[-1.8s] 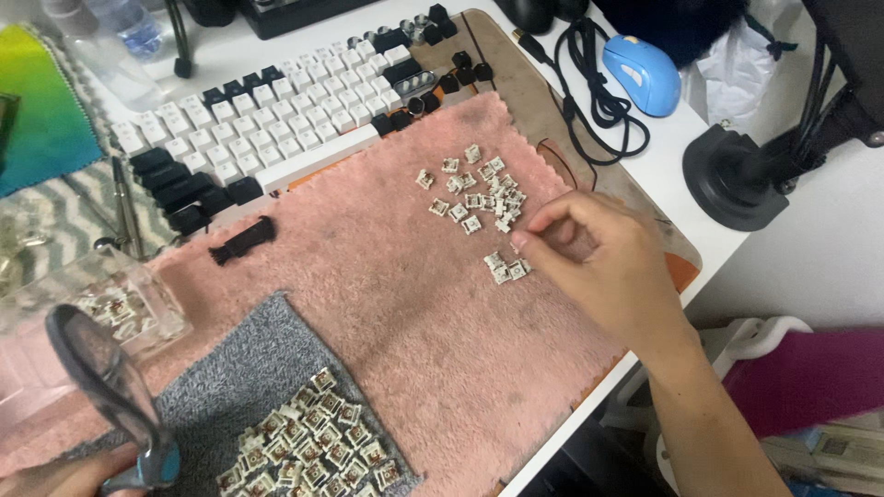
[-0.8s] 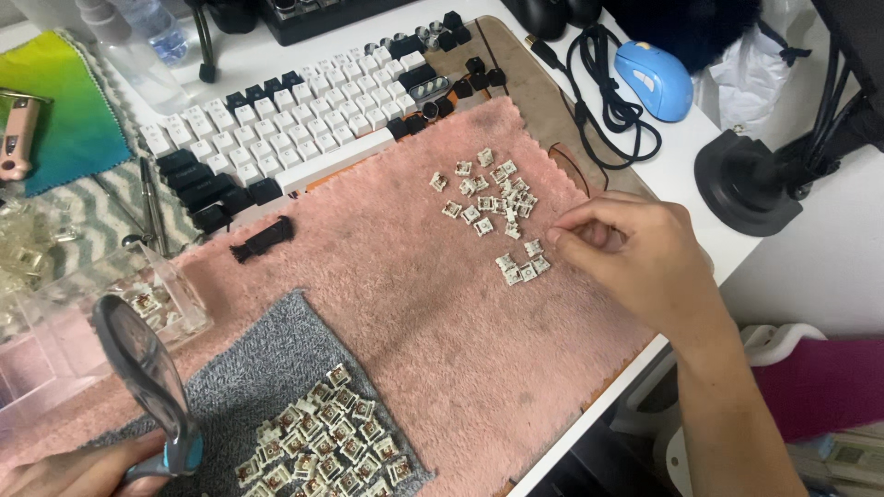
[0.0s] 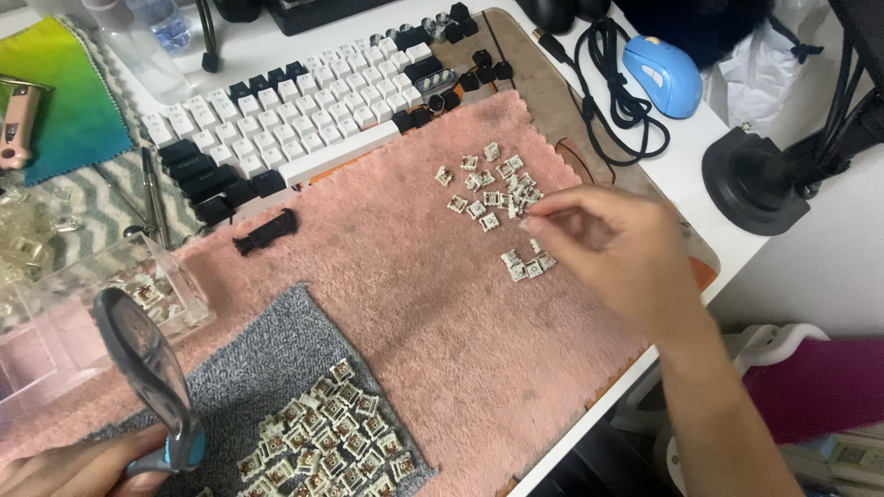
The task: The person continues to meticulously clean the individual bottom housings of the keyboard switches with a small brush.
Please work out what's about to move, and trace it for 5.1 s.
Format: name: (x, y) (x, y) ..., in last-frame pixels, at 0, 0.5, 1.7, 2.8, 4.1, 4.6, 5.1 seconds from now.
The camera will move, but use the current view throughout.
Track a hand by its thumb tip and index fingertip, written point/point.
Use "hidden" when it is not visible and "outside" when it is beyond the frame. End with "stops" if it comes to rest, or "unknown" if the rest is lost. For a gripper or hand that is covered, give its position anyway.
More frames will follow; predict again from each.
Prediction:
gray and blue magnifying glass: (149, 376) (146, 369) (170, 367) (168, 366) (155, 372) (136, 365) (124, 363)
white switch housing: (525, 224) (567, 260) (564, 253) stops
left hand: (155, 475)/(169, 434) (154, 470)/(162, 432) (162, 466)/(175, 428) (159, 468)/(172, 423) (156, 470)/(164, 429) (160, 464)/(161, 432) (151, 463)/(149, 434)
right hand: (537, 238)/(531, 224) (576, 265)/(569, 260) (535, 223)/(531, 209) (530, 265)/(526, 250) (576, 225)/(566, 207) (577, 244)/(573, 226) (535, 218)/(539, 196)

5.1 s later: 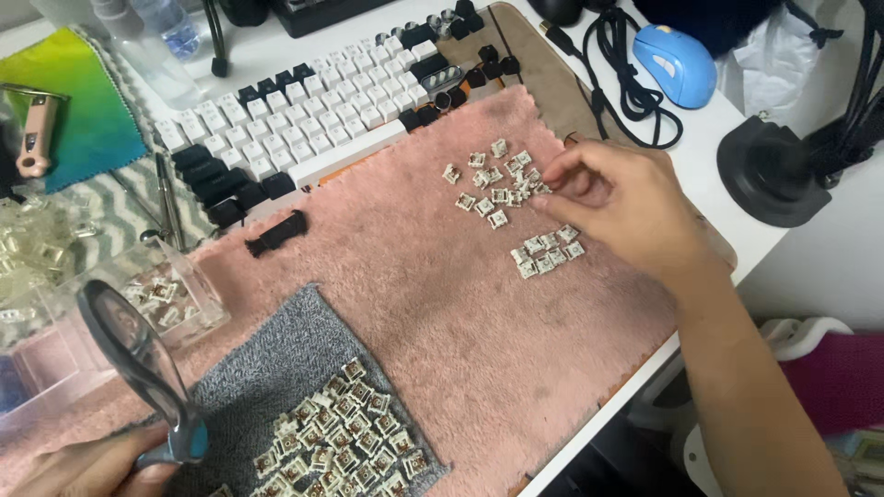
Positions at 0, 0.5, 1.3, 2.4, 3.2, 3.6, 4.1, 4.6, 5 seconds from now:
gray and blue magnifying glass: (142, 364) (143, 361) (145, 353) (158, 348) (167, 351) (162, 356) (148, 374) (122, 371) (137, 365)
white switch housing: hidden hidden hidden hidden hidden (536, 183) (626, 230) (616, 236) (615, 236)
left hand: (170, 460)/(168, 433) (172, 457)/(168, 424) (170, 456)/(172, 423) (169, 463)/(173, 420) (175, 459)/(179, 417) (177, 458)/(179, 421) (169, 474)/(187, 435) (178, 457)/(191, 426) (177, 462)/(181, 429)
right hand: (543, 214)/(546, 192) (604, 220)/(607, 205) (601, 224)/(601, 211) (597, 259)/(592, 255) (545, 218)/(543, 203) (537, 209)/(523, 179) (628, 243)/(636, 234) (618, 241)/(623, 247) (644, 233)/(635, 241)

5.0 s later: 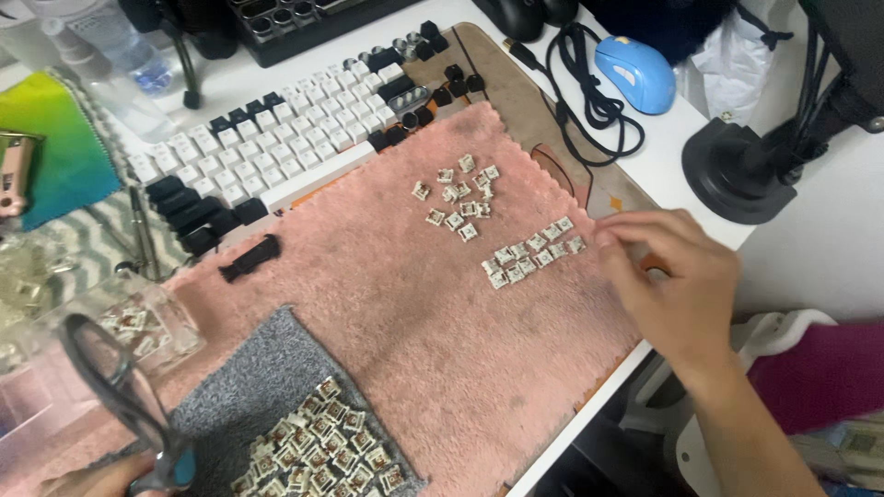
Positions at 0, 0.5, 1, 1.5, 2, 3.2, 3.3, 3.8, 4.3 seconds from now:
gray and blue magnifying glass: (124, 395) (141, 387) (157, 389) (161, 389) (169, 391) (158, 388) (153, 385) stops
white switch housing: (467, 232) (467, 232) (467, 232) (464, 232) (477, 252) stops
white switch housing: hidden hidden hidden hidden hidden (461, 229) (461, 229) (457, 220) (502, 234)
right hand: (603, 240)/(595, 248) (480, 232)/(466, 207) (499, 232)/(494, 222) (469, 252)/(476, 248) (488, 235)/(484, 227) (486, 224)/(476, 207) (479, 238)/(461, 217) (469, 235)/(468, 224) (508, 242)/(499, 234)

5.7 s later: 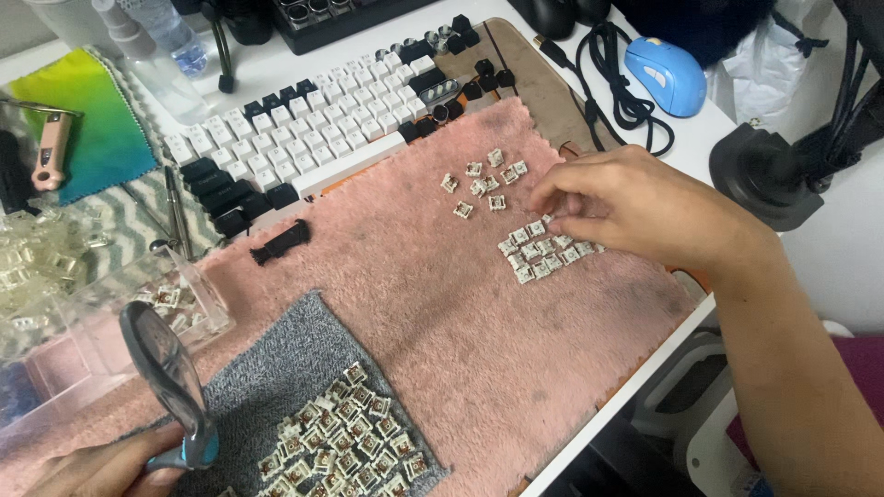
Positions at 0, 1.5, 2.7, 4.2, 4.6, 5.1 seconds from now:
gray and blue magnifying glass: (168, 381) (154, 381) (135, 379) (146, 369) (150, 369) (169, 364)
white switch housing: hidden hidden hidden (510, 175) (500, 176) (490, 231)
right hand: (564, 233)/(531, 223) (509, 209)/(501, 196) (578, 217)/(539, 193) (582, 200)/(570, 192) (509, 191)/(501, 179) (496, 238)/(491, 232)

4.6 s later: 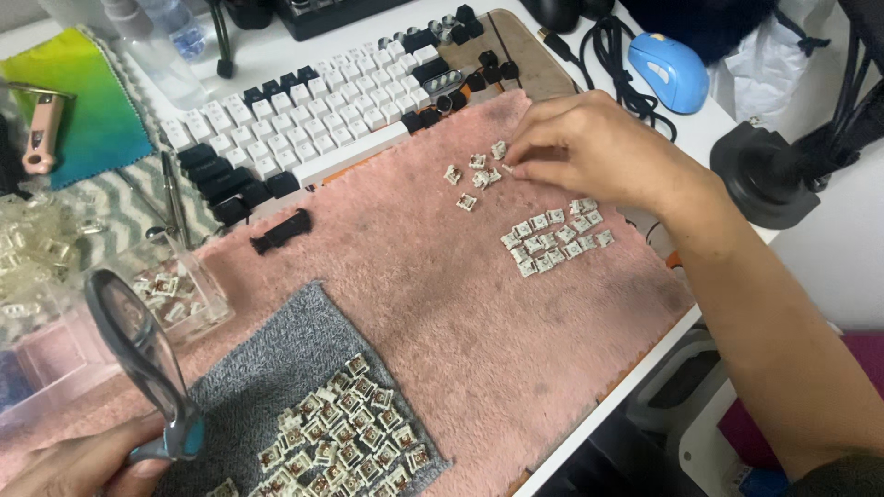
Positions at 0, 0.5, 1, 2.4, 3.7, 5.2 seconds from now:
gray and blue magnifying glass: (145, 359) (166, 354) (170, 353) (196, 354) (171, 364) hidden
white switch housing: (506, 168) (495, 223) (497, 219) stops
left hand: (157, 456)/(168, 421) (167, 464)/(175, 414) (170, 464)/(179, 414) (174, 467)/(195, 414) (167, 463)/(178, 420) unknown
right hand: (515, 183)/(506, 171) (502, 230)/(496, 225) (503, 221)/(500, 219) (506, 193)/(495, 181) (514, 183)/(504, 178) (551, 193)/(548, 193)

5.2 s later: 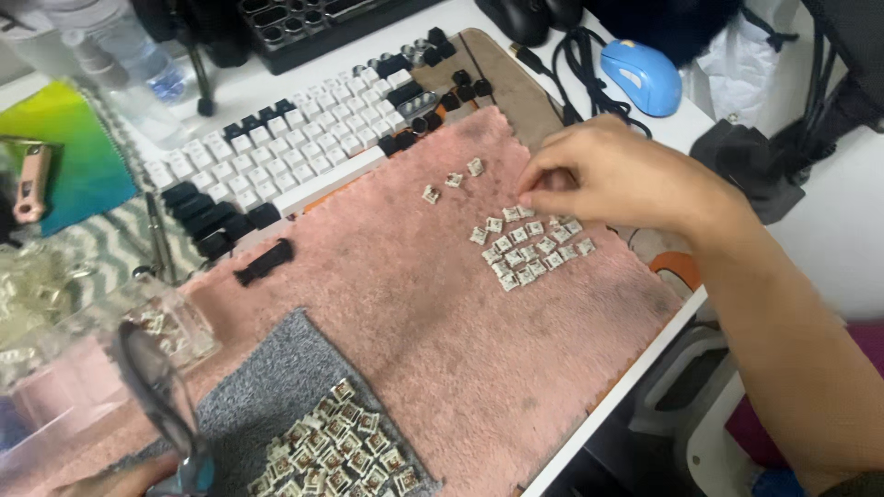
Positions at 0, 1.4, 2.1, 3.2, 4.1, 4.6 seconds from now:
gray and blue magnifying glass: hidden (211, 394) (193, 389) (224, 379) (216, 377) (312, 360)
white switch housing: (454, 179) (454, 179) (558, 195) hidden (549, 191) hidden
white switch housing: (431, 195) (431, 195) (431, 195) (457, 207) (534, 177) hidden
right hand: (524, 211)/(522, 209) (469, 200)/(455, 170) (562, 203)/(547, 199) (455, 218)/(444, 211) (534, 185)/(521, 173) outside/(239, 425)

